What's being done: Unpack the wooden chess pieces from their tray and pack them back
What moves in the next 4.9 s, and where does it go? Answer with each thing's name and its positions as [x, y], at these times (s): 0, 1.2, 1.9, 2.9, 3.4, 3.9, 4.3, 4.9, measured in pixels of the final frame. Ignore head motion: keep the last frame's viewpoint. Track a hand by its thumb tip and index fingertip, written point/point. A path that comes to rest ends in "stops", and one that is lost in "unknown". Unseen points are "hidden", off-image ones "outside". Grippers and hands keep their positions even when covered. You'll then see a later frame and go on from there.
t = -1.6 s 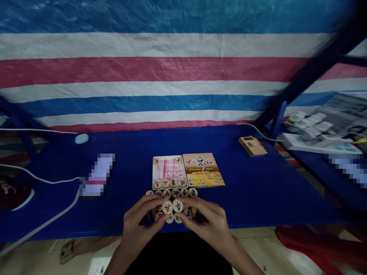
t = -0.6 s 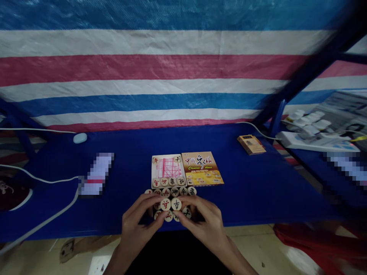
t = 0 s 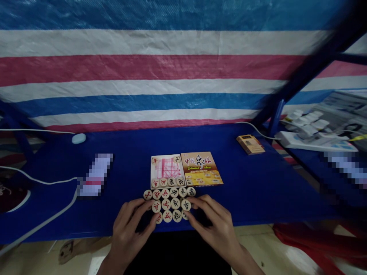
wooden chess piece with red chariot character: [154, 160] [154, 161] [160, 166] [166, 195] [165, 199] [165, 198] [165, 197] [147, 208]
wooden chess piece with black advisor character: [177, 158] [176, 160] [174, 167] [177, 194] [176, 198] [175, 198] [175, 197] [197, 205]
left hand: [151, 212]/[154, 202] [155, 164]/[155, 161] [161, 168]/[160, 164] [163, 201]/[166, 190] [164, 203]/[165, 193] [164, 203]/[165, 193] [164, 202]/[164, 193] [141, 214]/[144, 203]
right hand: [192, 212]/[188, 200] [179, 166]/[177, 161] [174, 169]/[174, 163] [178, 202]/[177, 189] [174, 207]/[175, 193] [175, 207]/[175, 193] [175, 205]/[176, 192] [202, 213]/[197, 200]

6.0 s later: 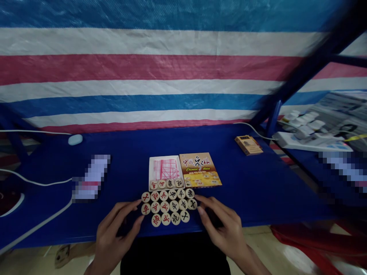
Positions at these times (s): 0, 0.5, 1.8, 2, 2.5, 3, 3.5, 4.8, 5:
wooden chess piece with red soldier character: [162, 184] [162, 184] [161, 182] [162, 182] [162, 181] [161, 177] [153, 172] [164, 203] [164, 206]
wooden chess piece with black elephant character: [170, 183] [170, 183] [169, 182] [169, 181] [169, 180] [170, 177] [176, 171] [175, 203] [174, 206]
left hand: [138, 215]/[139, 202] [159, 180]/[159, 186] [163, 185]/[160, 178] [163, 185]/[160, 181] [164, 185]/[160, 180] [161, 178]/[160, 174] [152, 176]/[157, 168] [165, 210]/[164, 195] [164, 213]/[163, 200]
right hand: [202, 210]/[196, 199] [176, 184]/[174, 188] [169, 185]/[169, 178] [169, 184]/[169, 179] [169, 183]/[169, 179] [169, 181]/[169, 176] [178, 174]/[174, 167] [175, 214]/[176, 198] [175, 215]/[176, 199]

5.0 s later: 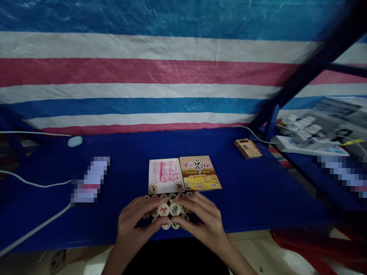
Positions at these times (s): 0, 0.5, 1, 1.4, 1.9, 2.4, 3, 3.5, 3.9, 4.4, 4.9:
wooden chess piece with red soldier character: [164, 210] [164, 211] [165, 209] [163, 207] [162, 232] [166, 225] stops
wooden chess piece with black elephant character: [175, 209] [175, 209] [176, 208] [175, 206] [178, 227] [177, 224] stops
left hand: [165, 216]/[164, 204] [168, 218]/[165, 204] [166, 215]/[166, 201] [168, 215]/[163, 202] [158, 235]/[162, 226] [164, 234]/[171, 228] [150, 189]/[151, 191] [151, 186]/[153, 178] [157, 185]/[154, 184] [159, 185]/[156, 184] [158, 182]/[156, 181]
right hand: [176, 219]/[176, 203] [177, 218]/[176, 202] [177, 216]/[176, 201] [176, 216]/[176, 202] [182, 238]/[179, 222] [182, 234]/[177, 221] [184, 188]/[182, 191] [181, 186]/[177, 182] [178, 183]/[179, 181] [177, 185]/[180, 182] [177, 183]/[181, 184]

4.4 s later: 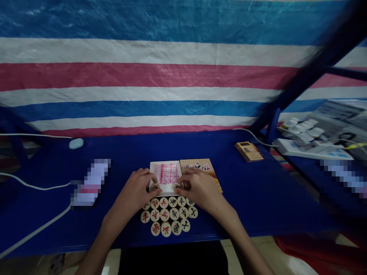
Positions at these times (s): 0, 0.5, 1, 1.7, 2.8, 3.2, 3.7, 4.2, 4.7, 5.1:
wooden chess piece with red horse character: [156, 187] [156, 186] [147, 186] [164, 217] [148, 232] [154, 230] stops
wooden chess piece with black cannon character: [178, 186] [176, 186] [187, 186] [175, 216] [191, 228] [187, 226] stops
left hand: [159, 189]/[156, 187] [158, 185]/[156, 185] [146, 192]/[149, 182] [164, 224]/[164, 210] [145, 235]/[150, 226] [150, 235]/[154, 225] [124, 207]/[132, 200] [152, 161]/[154, 163] [154, 164]/[156, 166] [159, 170]/[159, 170]
right hand: [177, 188]/[180, 186] [177, 187]/[181, 187] [189, 193]/[185, 185] [175, 229]/[176, 210] [194, 240]/[190, 224] [192, 238]/[186, 220] [204, 213]/[195, 203] [170, 172]/[170, 166] [173, 172]/[173, 169] [176, 168]/[174, 166]

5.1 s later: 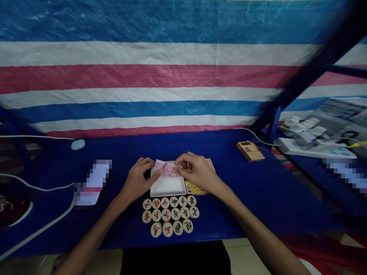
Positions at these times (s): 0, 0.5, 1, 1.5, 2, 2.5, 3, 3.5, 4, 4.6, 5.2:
folded white chessboard sheet with red grid: [166, 169] [168, 174] [167, 180] [168, 184] [170, 185] [169, 188] [169, 187] [173, 190] [171, 192] [170, 185] [170, 190]
left hand: [160, 170]/[160, 170] [156, 176]/[155, 185] [153, 185]/[151, 194] [154, 189]/[154, 196] [153, 189]/[156, 187] [155, 194]/[156, 180] [155, 191]/[150, 171] [155, 193]/[155, 196] [152, 190]/[156, 188] [154, 191]/[152, 177] [154, 191]/[153, 197]
right hand: [177, 168]/[175, 166] [181, 176]/[180, 178] [182, 183]/[182, 187] [183, 185]/[183, 191] [186, 187]/[183, 186] [185, 192]/[184, 187] [184, 194]/[183, 180] [186, 193]/[184, 191] [189, 190]/[183, 185] [186, 191]/[185, 182] [184, 188]/[183, 180]

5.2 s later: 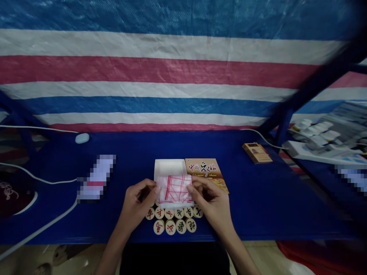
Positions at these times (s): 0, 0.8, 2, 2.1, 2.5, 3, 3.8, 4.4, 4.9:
wooden chess piece with red chariot character: [150, 214] [150, 214] [150, 214] [150, 214] [150, 214] [150, 213] [167, 196] [160, 188] [158, 187]
wooden chess piece with black advisor character: [198, 212] [198, 212] [198, 212] [198, 212] [198, 212] [197, 212] [180, 194] [183, 190] [183, 186]
folded white chessboard sheet with red grid: [174, 189] [172, 190] [174, 179] [173, 177] stops
left hand: [158, 189]/[157, 194] [154, 189]/[160, 186] [143, 180]/[145, 175] [143, 180]/[145, 174] [138, 197]/[139, 192] [145, 222]/[149, 215] [164, 202]/[160, 201] [159, 194]/[158, 186] [157, 190]/[162, 183]
right hand: [189, 188]/[188, 179] [189, 193]/[186, 190] [182, 186]/[171, 179] [181, 185]/[170, 177] [203, 200]/[196, 192] [204, 222]/[200, 213] [184, 201]/[184, 195] [186, 197]/[187, 188] [187, 194]/[180, 185]

